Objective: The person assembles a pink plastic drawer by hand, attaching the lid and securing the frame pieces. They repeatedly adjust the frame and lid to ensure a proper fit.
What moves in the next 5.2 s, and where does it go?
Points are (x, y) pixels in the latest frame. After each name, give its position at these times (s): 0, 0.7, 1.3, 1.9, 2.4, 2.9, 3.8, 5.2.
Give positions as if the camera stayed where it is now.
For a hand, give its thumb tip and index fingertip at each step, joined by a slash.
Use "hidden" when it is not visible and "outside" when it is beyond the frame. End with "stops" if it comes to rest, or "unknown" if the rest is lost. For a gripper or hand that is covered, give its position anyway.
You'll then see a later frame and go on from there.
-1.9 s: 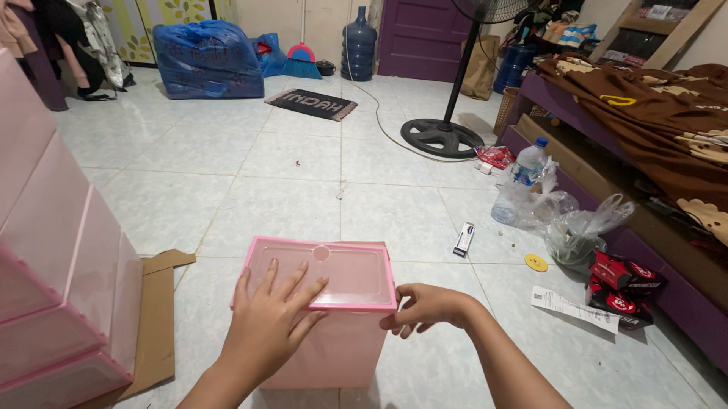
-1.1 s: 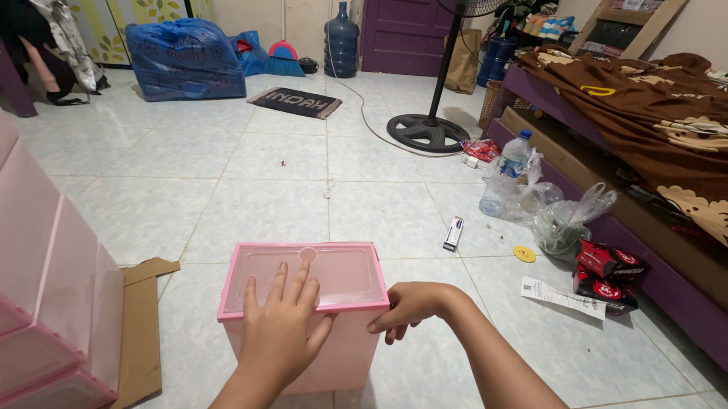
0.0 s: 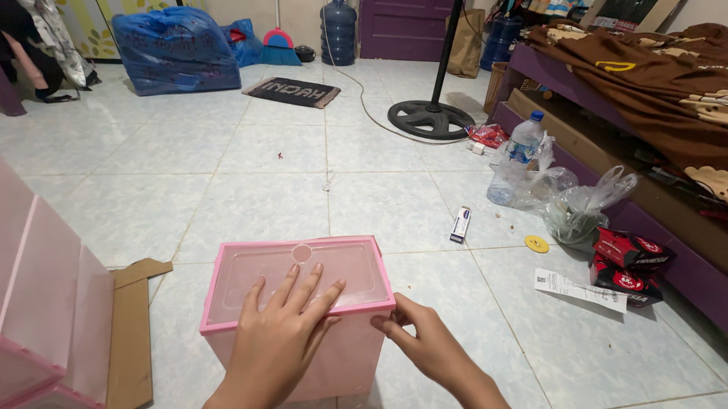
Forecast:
translucent pink plastic box body: (330, 347) (311, 348) (302, 336) stops
pink frame with hinged clear lid: (298, 282) (295, 280) (303, 277) (316, 296) (322, 288) (339, 274) (286, 239) (304, 248)
left hand: (332, 318)/(337, 280) (313, 290)/(295, 254) (348, 298)/(298, 260) (312, 294)/(250, 240) (290, 252)/(273, 193) (240, 261)/(256, 257) (197, 234)/(205, 213) (224, 241)/(200, 219)
right hand: (372, 321)/(370, 309) (382, 324)/(387, 336) (410, 290)/(392, 291) (446, 269)/(431, 267) (405, 265)/(373, 261) (423, 283)/(408, 286) (420, 282)/(433, 256) (373, 338)/(373, 320)

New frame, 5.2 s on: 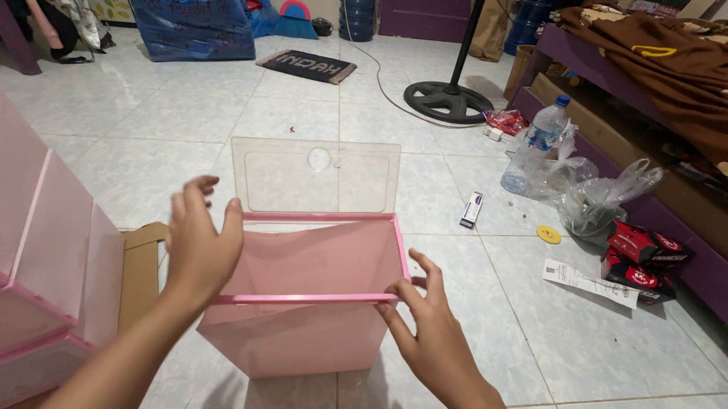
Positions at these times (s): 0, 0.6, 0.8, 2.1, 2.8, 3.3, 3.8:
translucent pink plastic box body: (307, 304) (319, 297) (323, 294) (326, 297) stops
pink frame with hinged clear lid: (315, 214) (320, 220) (321, 230) (325, 231) stops
left hand: (235, 201)/(212, 178) (338, 329)/(334, 315) (338, 339)/(330, 328) (378, 334)/(397, 312) (404, 333)/(413, 322) (412, 341)/(414, 298) (418, 344)/(412, 289)
right hand: (381, 307)/(381, 290) (389, 331)/(393, 312) (392, 349)/(395, 321) (414, 335)/(411, 316) (413, 339)/(424, 335) (415, 342)/(414, 331) (415, 340)/(408, 330)

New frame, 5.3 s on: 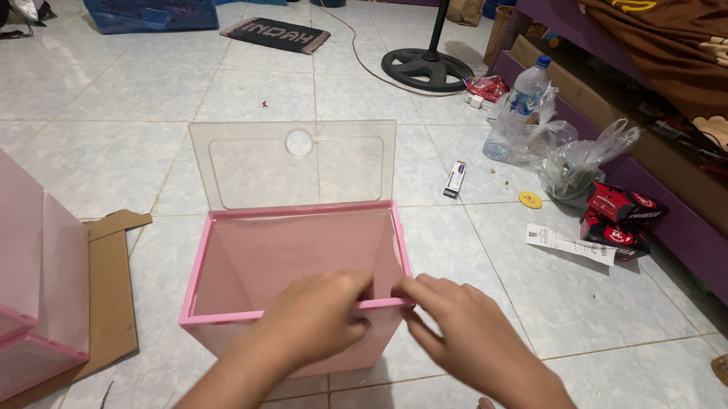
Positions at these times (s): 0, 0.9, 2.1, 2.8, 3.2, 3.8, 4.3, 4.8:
translucent pink plastic box body: (298, 278) (299, 281) (308, 288) (304, 284) (296, 282) (298, 284) (295, 285) (311, 287)
left hand: (365, 321)/(373, 297) (368, 325)/(373, 300) (322, 339)/(309, 323) (317, 333)/(316, 315) (349, 316)/(356, 301) (407, 283)/(388, 288) (400, 302)/(400, 259) (354, 322)/(352, 299)
right hand: (405, 318)/(402, 297) (414, 310)/(397, 286) (398, 328)/(392, 283) (398, 315)/(393, 289) (410, 314)/(387, 289) (405, 316)/(404, 283) (400, 319)/(391, 282) (393, 312)/(404, 290)

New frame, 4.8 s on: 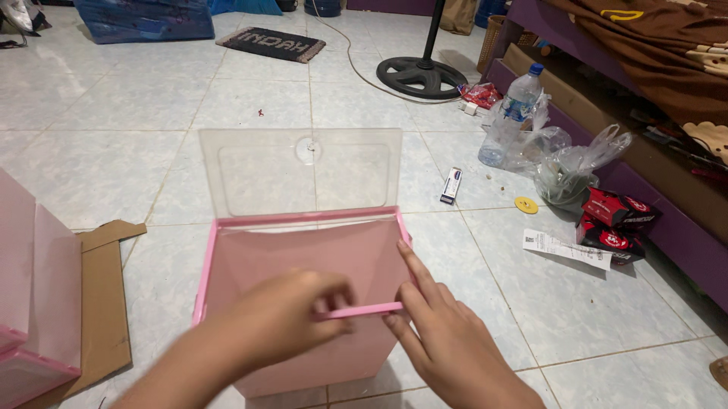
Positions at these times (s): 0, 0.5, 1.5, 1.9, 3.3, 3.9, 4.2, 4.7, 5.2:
translucent pink plastic box body: (307, 295) (306, 300) (306, 297) (305, 284) (312, 286) (310, 284) (315, 284) stops
pink frame with hinged clear lid: (306, 214) (302, 216) (311, 217) (289, 209) (295, 221) (291, 220) (292, 222) (287, 223) (283, 221)
left hand: (350, 330)/(349, 306) (304, 332)/(282, 318) (228, 344)/(220, 314) (242, 362)/(245, 319) (285, 375)/(224, 241) (289, 370)/(233, 255) (293, 368)/(237, 253) (287, 367)/(239, 262) (290, 379)/(235, 267)
right hand: (390, 319)/(400, 297) (384, 320)/(380, 293) (319, 345)/(324, 307) (296, 322)/(298, 310) (280, 377)/(288, 346) (300, 381)/(297, 351) (302, 384)/(293, 345) (292, 377)/(298, 344) (300, 380)/(307, 349)

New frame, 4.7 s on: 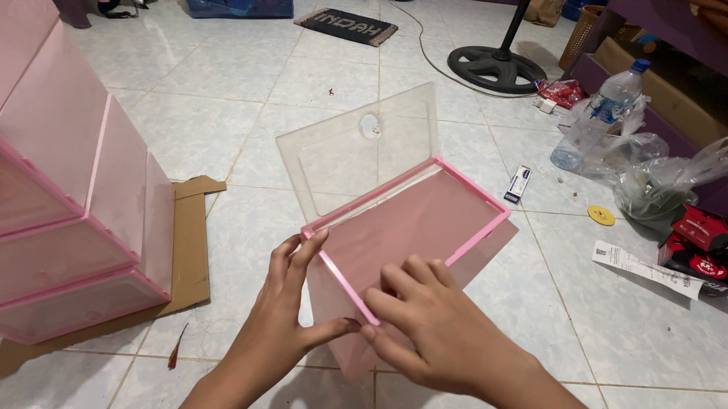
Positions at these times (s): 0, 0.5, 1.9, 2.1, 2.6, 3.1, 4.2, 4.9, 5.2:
translucent pink plastic box body: (396, 261) (395, 256) (401, 254) (400, 253) (406, 253) (395, 268) (383, 269) (383, 259) (380, 260)
pink frame with hinged clear lid: (374, 194) (371, 191) (381, 196) (383, 194) (383, 194) (387, 193) (385, 187) (392, 189) (390, 192)
left hand: (358, 328)/(324, 224) (360, 340)/(321, 229) (366, 349)/(370, 303) (371, 345)/(365, 309) (398, 349)/(384, 305) (352, 314)/(354, 301) (383, 316)/(346, 290) (420, 315)/(411, 286) (445, 319)/(419, 292)
right hand: (368, 338)/(374, 309) (374, 342)/(382, 315) (385, 345)/(391, 324) (378, 348)/(382, 324) (430, 321)/(433, 287) (418, 313)/(431, 286) (435, 305)/(452, 291) (463, 318)/(473, 292) (470, 313)/(472, 305)

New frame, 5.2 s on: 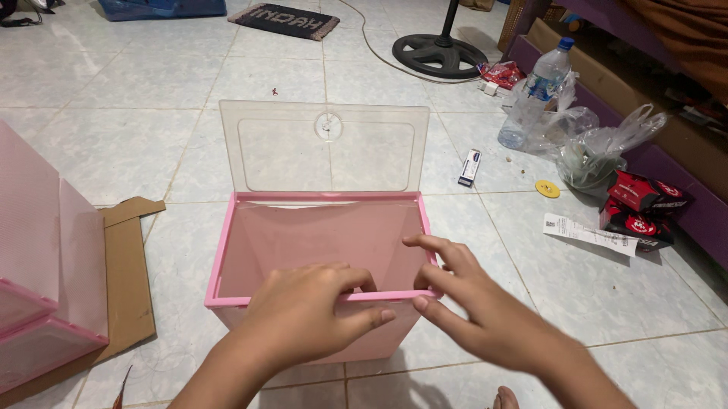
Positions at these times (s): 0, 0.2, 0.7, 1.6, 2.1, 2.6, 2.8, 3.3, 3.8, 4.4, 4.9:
translucent pink plastic box body: (324, 267) (325, 267) (326, 259) (328, 267) (323, 273) (331, 272) (329, 275) (327, 275) (330, 277) (328, 279) (355, 289)
pink frame with hinged clear lid: (326, 194) (328, 192) (348, 191) (344, 193) (335, 195) (343, 193) (339, 193) (333, 194) (335, 192) (331, 193) (344, 196)
left hand: (392, 319)/(368, 294) (387, 317)/(363, 296) (403, 341)/(383, 305) (430, 318)/(408, 314) (425, 313)/(417, 311) (390, 321)/(364, 303) (335, 317)/(303, 293) (355, 307)/(305, 311) (331, 315)/(324, 296) (316, 320)/(308, 301) (347, 331)/(322, 318)
right hand: (420, 308)/(423, 298) (420, 309)/(424, 295) (400, 343)/(395, 310) (410, 330)/(413, 276) (407, 330)/(409, 254) (408, 331)/(427, 299) (416, 332)/(423, 292) (374, 336)/(375, 305) (344, 319)/(371, 306) (349, 318)/(382, 306) (414, 267)/(427, 280)

